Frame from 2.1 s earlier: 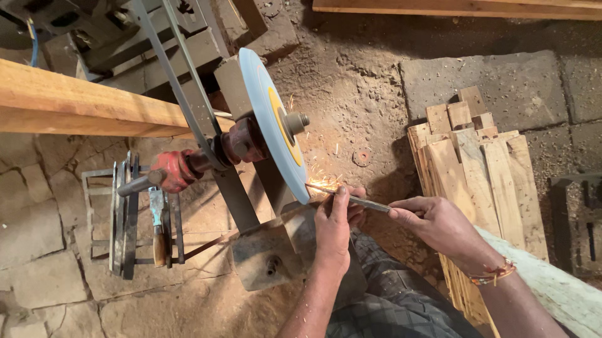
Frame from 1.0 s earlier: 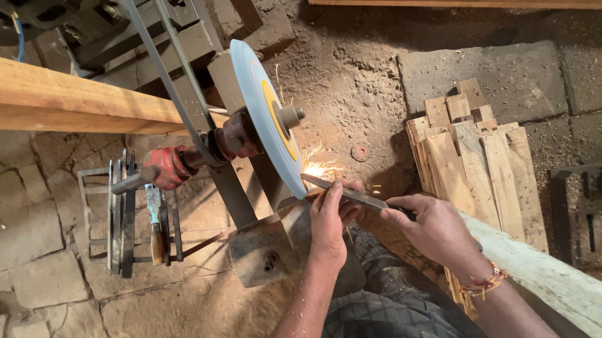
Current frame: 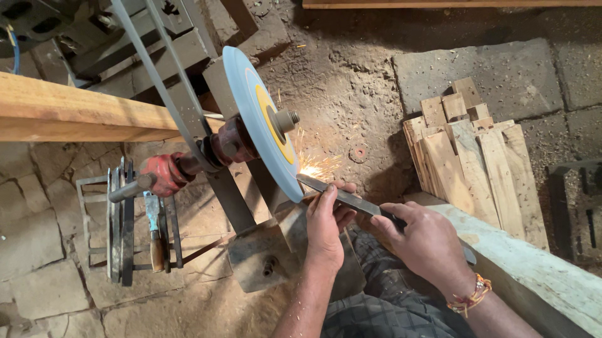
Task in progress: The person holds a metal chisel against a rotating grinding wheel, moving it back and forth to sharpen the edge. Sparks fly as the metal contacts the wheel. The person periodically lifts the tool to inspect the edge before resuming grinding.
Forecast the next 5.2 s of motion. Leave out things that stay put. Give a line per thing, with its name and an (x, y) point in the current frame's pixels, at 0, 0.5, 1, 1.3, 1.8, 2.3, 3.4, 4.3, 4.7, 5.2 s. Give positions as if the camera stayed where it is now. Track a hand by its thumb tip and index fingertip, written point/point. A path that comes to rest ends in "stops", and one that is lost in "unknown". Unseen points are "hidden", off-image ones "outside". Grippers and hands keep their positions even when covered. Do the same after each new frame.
flat steel chisel: (380, 214) (378, 210) (381, 231) (373, 225) (368, 218) (369, 218) (380, 194) (384, 192) (385, 193) (382, 196)
left hand: (329, 189)/(340, 184) (339, 191)/(344, 190) (374, 207)/(366, 220) (356, 192)/(360, 204) (340, 187)/(349, 192) (339, 189)/(349, 193) (340, 180)/(352, 182) (337, 180)/(350, 180) (334, 180)/(349, 181) (331, 182)/(345, 179)
right hand: (374, 221)/(383, 209) (387, 218)/(392, 213) (399, 227)/(391, 248) (390, 223)/(386, 247) (381, 218)/(384, 242) (380, 216)/(377, 235) (391, 196)/(392, 210) (393, 195)/(394, 195) (392, 198)/(390, 193) (386, 202)/(389, 197)

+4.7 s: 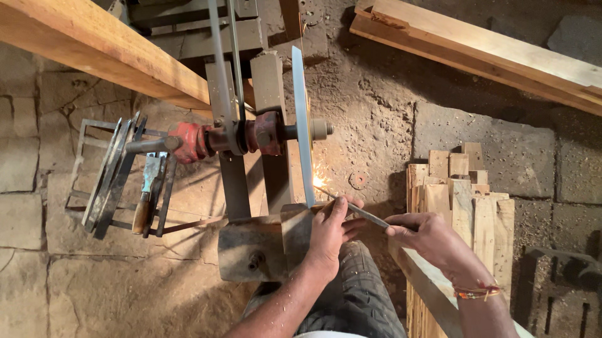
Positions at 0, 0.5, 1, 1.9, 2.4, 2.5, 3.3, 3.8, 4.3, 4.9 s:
flat steel chisel: (384, 224) (381, 226) (381, 227) (378, 233) (377, 235) (376, 235) (377, 228) (373, 242) (366, 249) (358, 234)
left hand: (341, 198)/(354, 203) (337, 199)/(350, 200) (337, 199)/(349, 202) (335, 201)/(346, 201) (336, 200)/(347, 200) (335, 199)/(346, 199) (342, 200)/(351, 202) (367, 216)/(357, 225) (372, 220)/(362, 239) (349, 203)/(351, 208)
right hand: (388, 231)/(387, 226) (383, 233)/(385, 229) (378, 237)/(385, 229) (372, 242)/(381, 228) (368, 242)/(380, 231) (368, 241)/(380, 228) (378, 238)/(383, 227) (385, 245)/(373, 259) (374, 249)/(363, 262) (361, 248)/(358, 254)

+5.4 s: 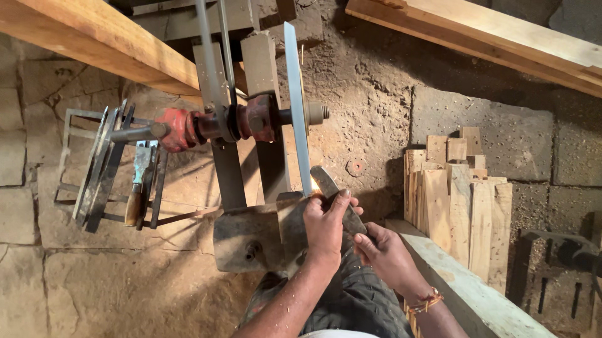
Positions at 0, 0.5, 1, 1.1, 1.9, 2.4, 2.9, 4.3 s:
flat steel chisel: (354, 222) (360, 221) (372, 216) (373, 216) (382, 207) (382, 208) (383, 211) (383, 222)
left hand: (346, 191)/(343, 196) (347, 191)/(346, 194) (349, 189)/(350, 194) (349, 188)/(349, 193) (348, 185)/(355, 189) (346, 188)/(357, 191) (343, 187)/(353, 187) (337, 188)/(346, 184)
right hand: (355, 235)/(357, 248) (359, 234)/(366, 247) (374, 229)/(375, 236) (375, 229)/(376, 233) (385, 215)/(384, 214) (386, 214)/(388, 209) (377, 215)/(383, 205) (370, 221)/(380, 212)

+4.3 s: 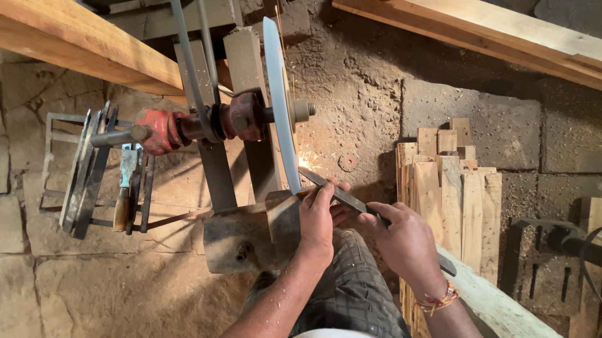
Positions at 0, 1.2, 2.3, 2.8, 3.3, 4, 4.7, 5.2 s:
flat steel chisel: (374, 217) (364, 238) (349, 246) (318, 239) (309, 244) (302, 246) (322, 260) (319, 245)
left hand: (327, 185)/(336, 180) (374, 210)/(350, 221) (348, 207)/(331, 213) (326, 215)/(324, 218) (309, 215)/(309, 213) (303, 216)/(305, 213) (316, 228)/(311, 235) (319, 218)/(320, 221)
right hand: (361, 217)/(371, 208) (377, 236)/(362, 244) (353, 240)/(346, 256) (310, 265)/(318, 233) (297, 258)/(309, 220) (290, 260)/(303, 224) (338, 266)/(311, 250) (319, 260)/(322, 229)

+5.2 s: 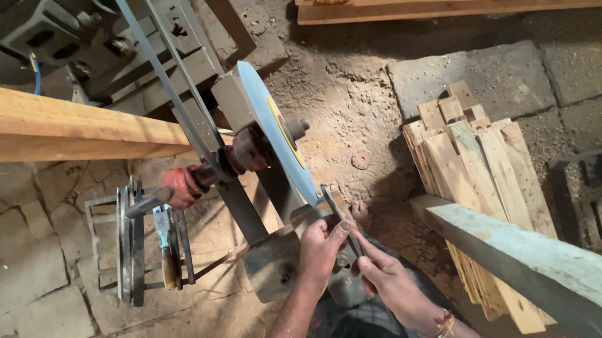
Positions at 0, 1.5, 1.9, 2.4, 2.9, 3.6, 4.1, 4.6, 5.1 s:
flat steel chisel: (356, 247) (369, 259) (370, 259) (349, 244) (345, 249) (375, 254) (377, 235) (377, 220) (374, 219)
left hand: (347, 222)/(349, 224) (351, 232)/(348, 238) (353, 232)/(348, 239) (344, 222)/(339, 216) (339, 226)/(339, 221) (364, 231)/(355, 237) (367, 213)/(361, 212) (352, 194)/(351, 207) (347, 194)/(348, 204)
right hand: (360, 262)/(353, 231) (381, 261)/(356, 254) (383, 256)/(361, 261) (344, 265)/(345, 232) (343, 269)/(340, 233) (389, 261)/(368, 263) (386, 244)/(371, 228) (377, 214)/(373, 232) (373, 211)/(372, 233)

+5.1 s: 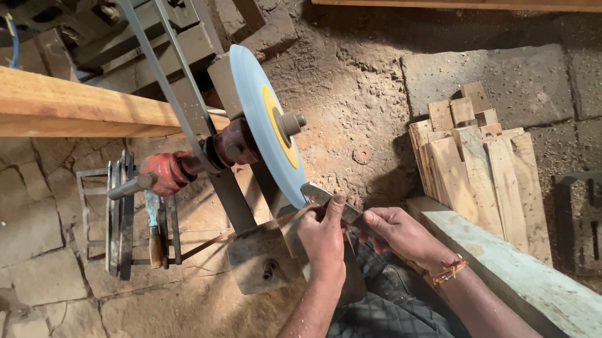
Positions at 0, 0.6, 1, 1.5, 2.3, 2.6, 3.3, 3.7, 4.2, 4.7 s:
flat steel chisel: (365, 223) (373, 214) (380, 205) (391, 204) (396, 204) (396, 206) (393, 213) (392, 215) (386, 223) (386, 239)
left hand: (340, 195)/(340, 205) (338, 195)/(339, 201) (338, 191)/(336, 193) (336, 190)/(350, 193) (334, 190)/(348, 189) (333, 191)/(342, 187) (330, 191)/(341, 187) (331, 193)/(341, 188) (379, 208)/(365, 218) (388, 213)/(370, 227)
right hand: (365, 215)/(361, 235) (366, 211)/(371, 230) (370, 206)/(375, 210) (372, 204)/(380, 199) (369, 205)/(377, 195) (368, 208)/(376, 195) (363, 212)/(373, 197) (365, 216)/(376, 200) (392, 219)/(385, 231) (397, 228)/(385, 231)

